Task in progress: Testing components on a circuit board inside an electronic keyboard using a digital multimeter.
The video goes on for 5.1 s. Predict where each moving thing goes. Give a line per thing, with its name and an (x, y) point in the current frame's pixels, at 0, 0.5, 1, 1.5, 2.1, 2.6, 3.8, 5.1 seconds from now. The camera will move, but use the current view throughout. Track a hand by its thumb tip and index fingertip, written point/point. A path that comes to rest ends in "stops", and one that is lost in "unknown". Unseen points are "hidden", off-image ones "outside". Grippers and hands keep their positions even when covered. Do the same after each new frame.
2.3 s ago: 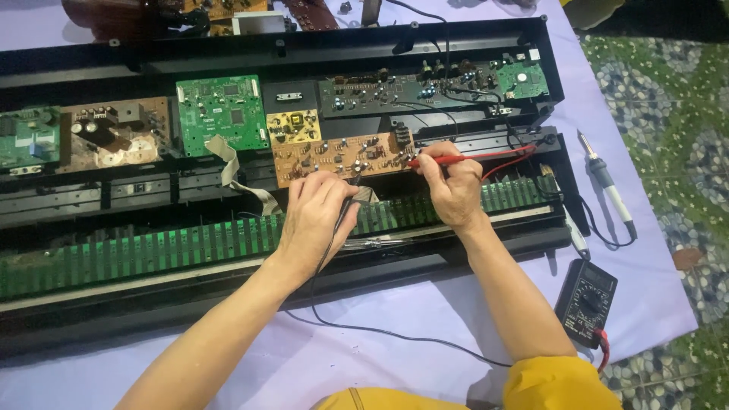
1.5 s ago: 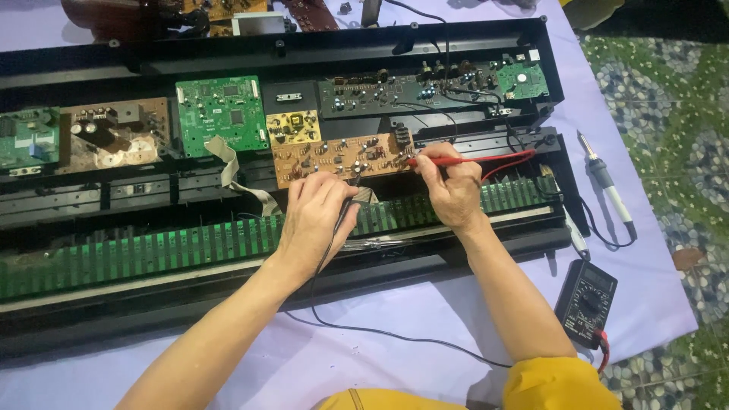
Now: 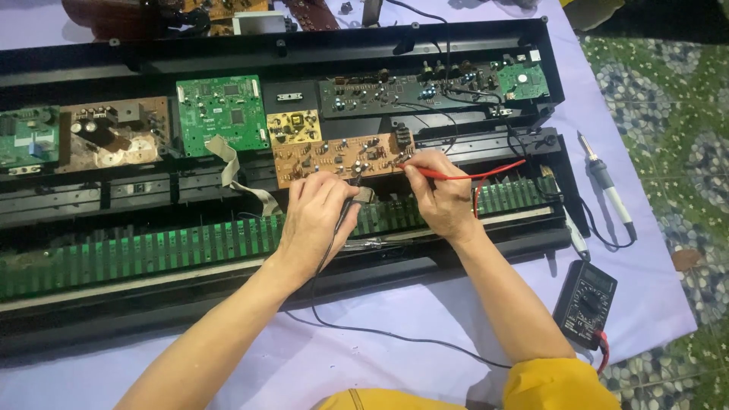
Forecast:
red multimeter probe: (431, 173) (432, 171) (430, 173) (429, 173) (426, 176) (419, 173) (399, 199) (394, 196)
black multimeter probe: (347, 204) (347, 204) (347, 205) (347, 205) (347, 205) (333, 210) (315, 220) (315, 207)
left hand: (356, 204)/(355, 193) (357, 204)/(354, 192) (356, 204)/(353, 193) (356, 205)/(355, 193) (357, 205)/(354, 192) (351, 201)/(346, 195) (330, 211)/(328, 204) (326, 207)/(322, 200)
right hand: (408, 164)/(404, 165) (408, 162)/(405, 165) (406, 164)/(402, 166) (404, 164)/(401, 166) (409, 165)/(401, 167) (402, 168)/(397, 170) (387, 197)/(383, 186) (387, 199)/(380, 186)

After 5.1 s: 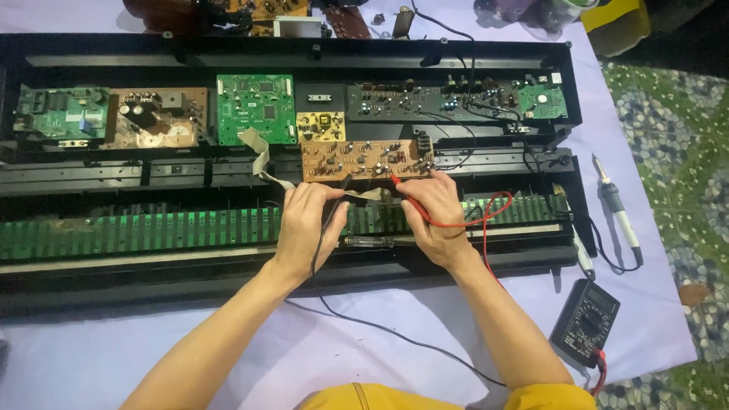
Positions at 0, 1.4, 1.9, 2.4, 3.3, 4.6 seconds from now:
red multimeter probe: (410, 199) (410, 196) (411, 198) (438, 166) (422, 148) (424, 149)
black multimeter probe: (335, 203) (332, 202) (333, 202) (307, 176) (306, 165) (303, 167)
left hand: (345, 204)/(342, 196) (344, 202)/(342, 194) (344, 201)/(341, 194) (327, 177)/(324, 171) (326, 161)/(324, 155) (320, 160)/(322, 157)
right hand: (403, 202)/(398, 188) (404, 199)/(400, 189) (405, 199)/(399, 189) (428, 165)/(423, 162) (411, 142)/(411, 147) (411, 145)/(410, 150)

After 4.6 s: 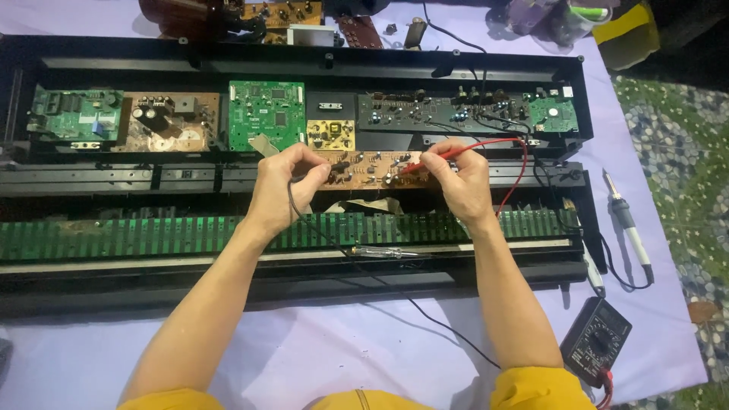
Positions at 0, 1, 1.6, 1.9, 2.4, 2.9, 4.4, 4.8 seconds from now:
red multimeter probe: (435, 159) (421, 163) stops
right hand: (422, 155)/(422, 161) (410, 163)/(408, 158) (405, 165)/(402, 160) stops

